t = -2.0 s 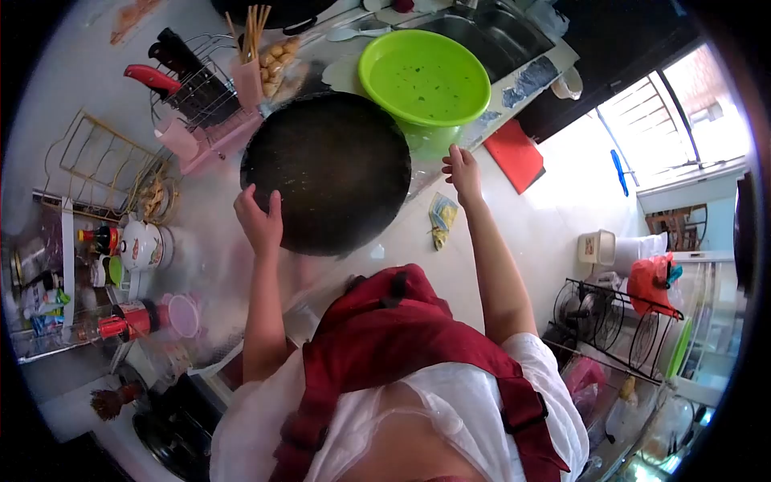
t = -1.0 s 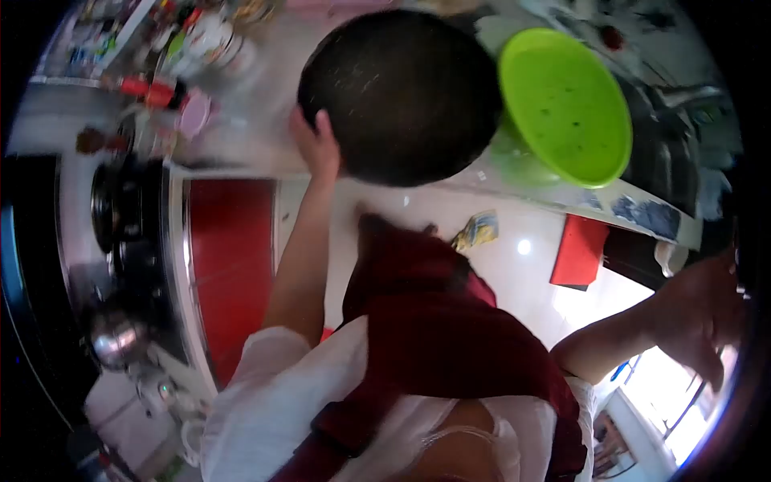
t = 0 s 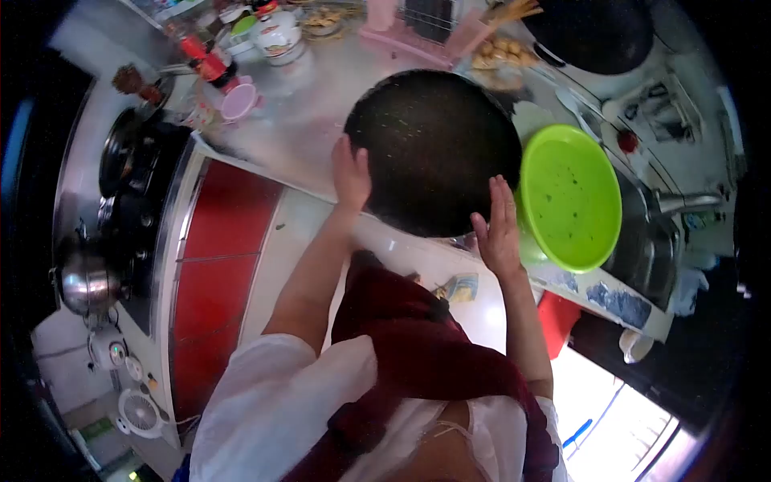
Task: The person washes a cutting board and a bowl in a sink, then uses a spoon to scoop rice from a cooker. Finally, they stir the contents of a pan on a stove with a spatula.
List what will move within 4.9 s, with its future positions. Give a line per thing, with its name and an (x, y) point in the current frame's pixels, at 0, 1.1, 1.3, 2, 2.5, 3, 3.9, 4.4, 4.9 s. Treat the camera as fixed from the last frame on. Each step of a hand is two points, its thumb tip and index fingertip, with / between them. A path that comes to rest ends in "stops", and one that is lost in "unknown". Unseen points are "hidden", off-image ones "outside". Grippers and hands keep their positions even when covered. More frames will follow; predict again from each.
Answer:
right hand: (476, 215)/(493, 181) (463, 176)/(476, 149) (463, 176)/(476, 151) stops

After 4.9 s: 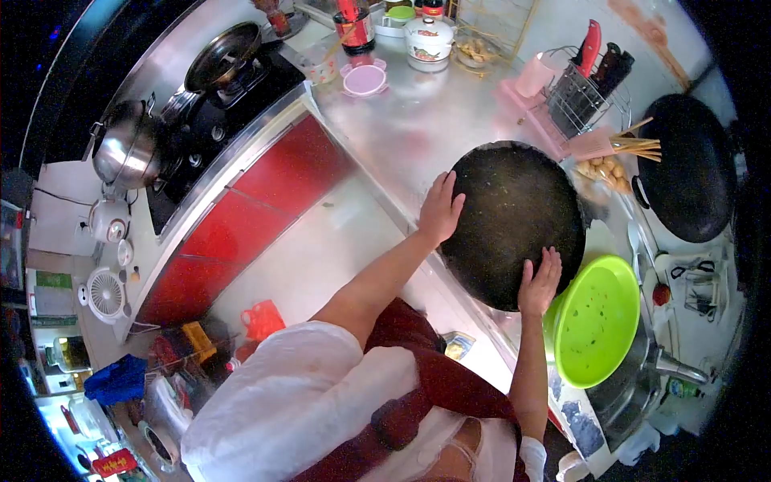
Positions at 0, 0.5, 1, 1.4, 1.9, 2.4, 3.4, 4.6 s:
round dark cutting board: (511, 225) (512, 226) (491, 216) (479, 209) stops
left hand: (461, 196)/(450, 173) (466, 200)/(451, 172) (436, 181)/(425, 153) (422, 175)/(408, 148) (420, 174)/(408, 148) (419, 173)/(405, 146) (398, 161)/(383, 143) (216, 134)/(211, 132)
right hand: (529, 263)/(546, 250) (532, 260)/(557, 251) (489, 246)/(529, 238) (479, 241)/(516, 230) unknown

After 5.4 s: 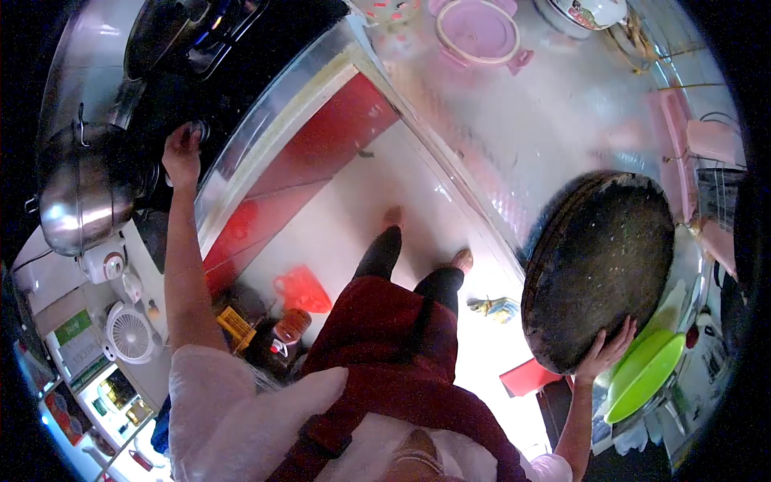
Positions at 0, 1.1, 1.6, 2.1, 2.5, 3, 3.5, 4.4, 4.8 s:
round dark cutting board: (599, 271) (599, 271) (599, 271) (599, 271) (599, 271) (599, 271) (600, 273) (584, 255) (578, 247)
stove control knob: (198, 130) (198, 130) (199, 130) (200, 128) (201, 128) (198, 154) stops
left hand: (196, 133)/(187, 127) (196, 128)/(187, 128) (198, 127)/(190, 125) (198, 128)/(189, 128) (200, 128)/(189, 128) (412, 248)/(407, 223) (594, 309)/(592, 263) (562, 298)/(523, 278) (549, 309)/(536, 292)
right hand: (608, 331)/(630, 318) (607, 330)/(630, 319) (606, 330)/(630, 319) (607, 331)/(631, 320) (607, 331)/(631, 321) (603, 328)/(629, 322) (603, 333)/(630, 326) (641, 402)/(647, 412) (642, 396)/(644, 391)

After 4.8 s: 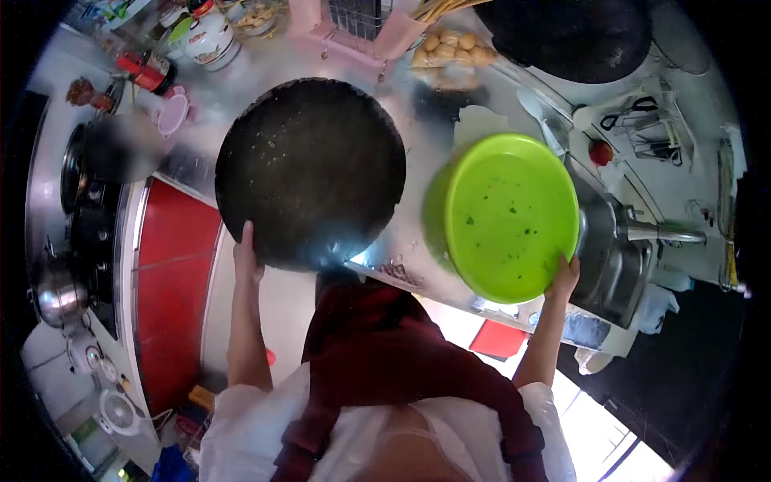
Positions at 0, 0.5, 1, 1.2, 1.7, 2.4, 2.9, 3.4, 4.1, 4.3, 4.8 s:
round dark cutting board: (311, 175) (321, 227) (353, 283) (368, 294) (455, 337) (533, 325) (566, 294) (573, 280) (570, 274) (567, 274) (579, 281)
green plastic basin: (512, 218) (508, 190) stops
steel faucet lever: hidden hidden hidden hidden (628, 213) (628, 213) (628, 213) (628, 213) (628, 213) (633, 215) (645, 234)
left hand: (243, 222)/(257, 222) (261, 280)/(266, 273) (290, 326)/(287, 315) (311, 343)/(305, 331) (408, 388)/(401, 377) (519, 375)/(502, 348) (561, 325)/(545, 317) (576, 301)/(562, 296) (568, 292)/(548, 286) (562, 293)/(542, 289) (582, 295)/(564, 287)
right hand: (563, 252)/(563, 245) (562, 220)/(562, 215) (564, 271)/(552, 271) (482, 329)/(483, 322) (520, 365)/(516, 354) (580, 353)/(576, 344) (604, 316)/(610, 301) (605, 297)/(604, 280) (627, 238)/(634, 227) (639, 207)/(649, 204) (663, 226)/(659, 210)

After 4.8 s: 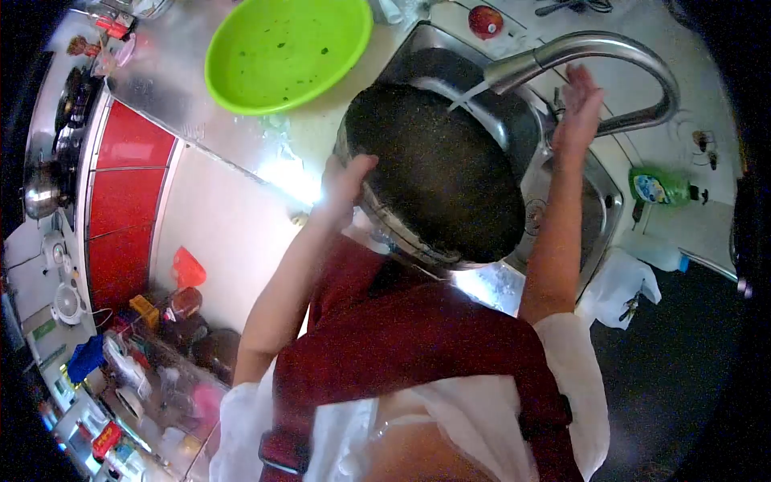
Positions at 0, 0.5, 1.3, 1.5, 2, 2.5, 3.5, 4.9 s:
steel faucet with pull-out spray head: (510, 74) (503, 93) (478, 113) (495, 139) (506, 101) stops
left hand: (371, 157)/(360, 156) (358, 176)/(349, 174) (365, 166)/(354, 165) (364, 168)/(352, 168) (359, 170)/(351, 172) (353, 168)/(349, 171) (359, 169)/(347, 172) (462, 95)/(473, 106)
right hand: (583, 81)/(579, 69) (498, 66)/(512, 52) (476, 89)/(474, 91) (485, 119)/(482, 118) (499, 127)/(498, 115) (417, 102)/(441, 79) (493, 96)/(480, 96) (484, 111)/(471, 109)

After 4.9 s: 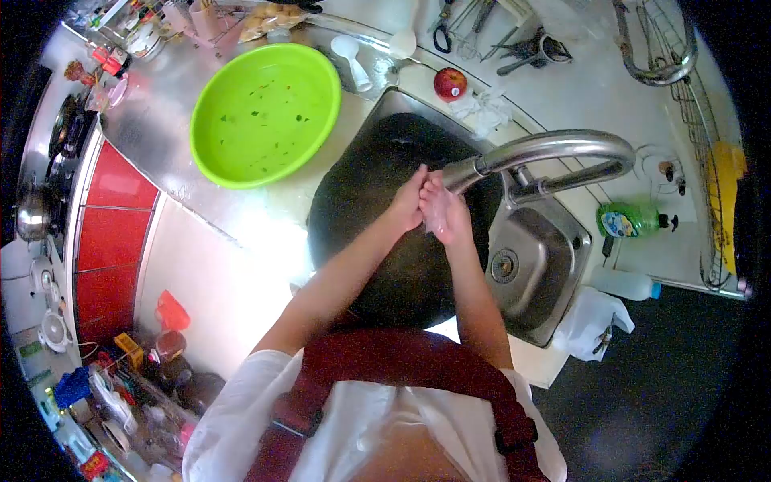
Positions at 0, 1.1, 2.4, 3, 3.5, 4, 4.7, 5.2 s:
round dark cutting board: (398, 235) (398, 235) (396, 243) (339, 279) (236, 314) (137, 310) (80, 170) (84, 88)
steel faucet lever: (519, 175) (495, 163) (519, 173) (519, 173) (519, 173) (519, 173) hidden hidden
left hand: (424, 165)/(434, 176) (444, 189)/(448, 179) (341, 264)/(326, 255) (288, 314)/(272, 296) (209, 341)/(201, 328) (138, 333)/(146, 325) (80, 225)/(98, 215) (82, 116)/(95, 108)
right hand: (444, 180)/(432, 179) (474, 163)/(475, 146) (460, 189)/(475, 188) (431, 209)/(452, 207) (324, 237)/(360, 226) (170, 224)/(198, 200) (102, 105)/(122, 85) (128, 48)/(153, 35)

